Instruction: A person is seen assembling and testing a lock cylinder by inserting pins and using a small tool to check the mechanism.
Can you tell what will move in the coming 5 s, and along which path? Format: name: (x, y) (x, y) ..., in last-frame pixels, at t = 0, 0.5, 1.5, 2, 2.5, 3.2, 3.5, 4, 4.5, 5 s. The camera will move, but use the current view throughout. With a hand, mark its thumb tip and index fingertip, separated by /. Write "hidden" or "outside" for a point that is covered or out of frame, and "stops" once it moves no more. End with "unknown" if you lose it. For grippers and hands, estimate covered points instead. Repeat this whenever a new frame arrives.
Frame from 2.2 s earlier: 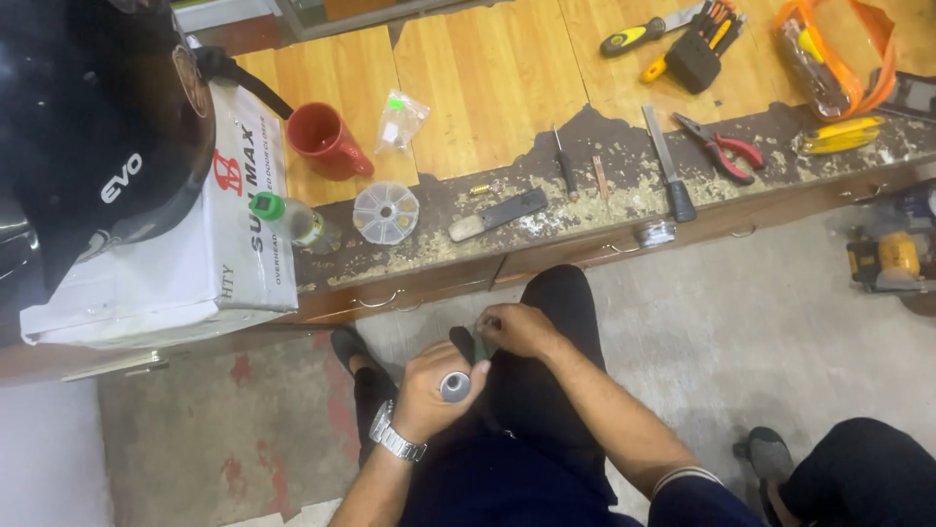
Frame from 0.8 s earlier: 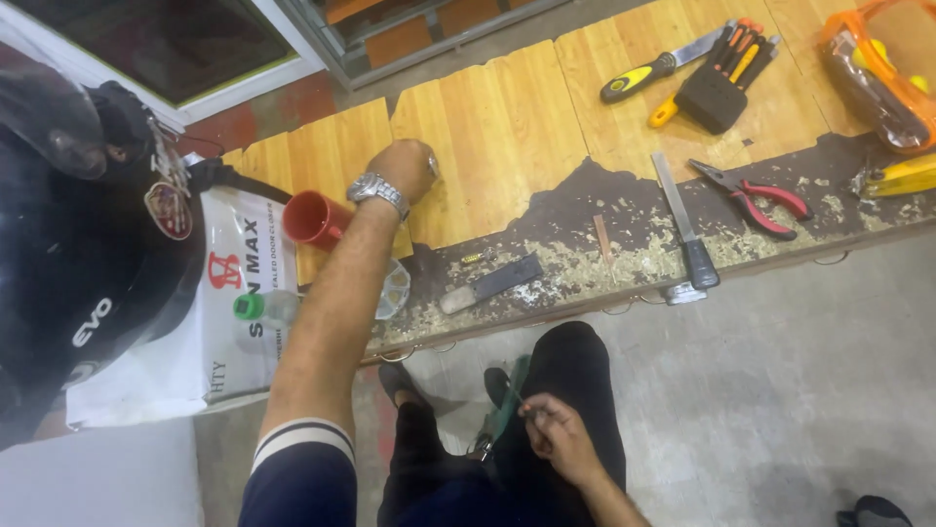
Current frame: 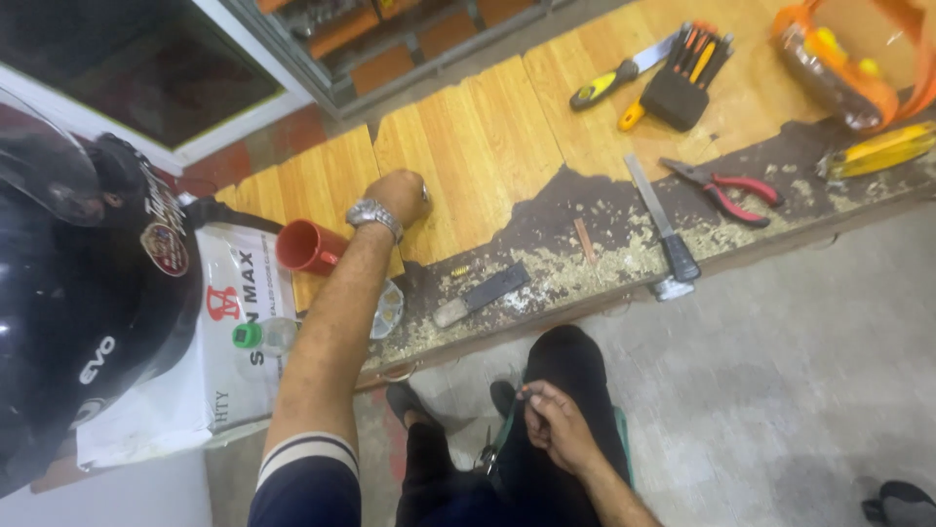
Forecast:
silver lock cylinder: (424, 192) (422, 187) (427, 422) (409, 435) (406, 450) (406, 454) (403, 456) (402, 458) (409, 456) (411, 459)
small black-handled pick tool: (522, 395) (522, 391) (405, 489) (388, 502) (388, 517) outside outside outside outside outside
left hand: (417, 199)/(417, 208) (413, 195)/(413, 203) (457, 429)/(463, 426) (442, 443)/(448, 437) (443, 461)/(449, 453) (444, 469)/(449, 460) (442, 472)/(447, 464) (442, 473)/(449, 464) (449, 472)/(456, 464) (447, 474)/(456, 466)
right hand: (531, 401)/(521, 401) (530, 397)/(520, 399) (474, 437)/(465, 427) (460, 445)/(455, 437) (460, 455)/(454, 448) (458, 459)/(455, 453) (458, 460)/(455, 455) (461, 461)/(460, 455) (461, 463)/(461, 457) (459, 469)/(454, 462)

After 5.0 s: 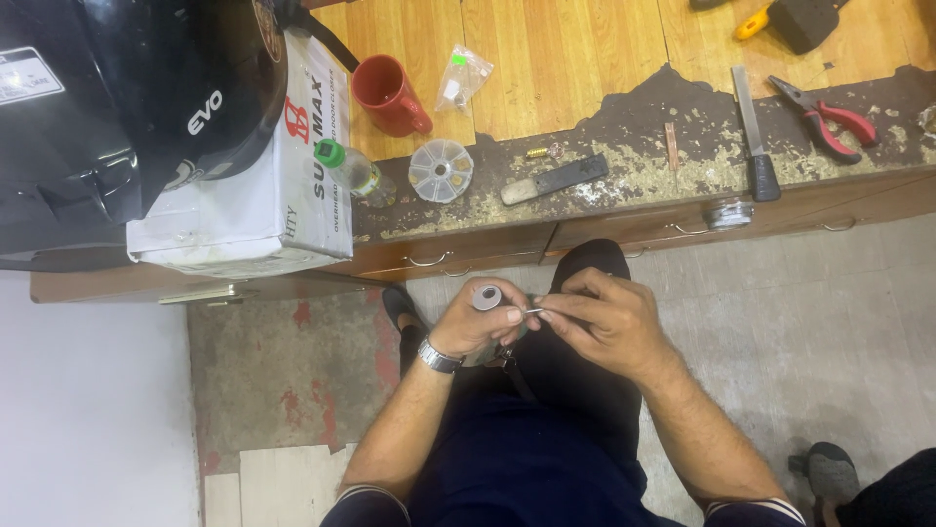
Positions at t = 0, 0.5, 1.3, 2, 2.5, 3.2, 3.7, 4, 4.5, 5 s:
silver lock cylinder: (487, 299) (486, 297) (486, 297) (487, 301) (485, 294) (467, 290) (412, 284) (403, 286) (418, 301) (429, 278)
small black-handled pick tool: (540, 310) (537, 310) (538, 310) (541, 313) (539, 306) (554, 283) (575, 272) (567, 272) (528, 282) (476, 281)
left hand: (523, 316)/(530, 312) (523, 316)/(529, 314) (525, 313)/(529, 312) (524, 315)/(531, 318) (525, 308)/(530, 309) (503, 295)/(509, 293) (448, 283)/(455, 276) (439, 280)/(445, 275) (451, 295)/(452, 286) (457, 274)/(460, 270)
right hand: (545, 307)/(540, 302) (543, 308)/(545, 305) (544, 309)/(553, 310) (546, 312)/(552, 310) (546, 307)/(550, 304) (554, 292)/(554, 287) (580, 273)/(574, 272) (574, 272)/(568, 270) (548, 286)/(530, 280) (483, 291)/(469, 294)

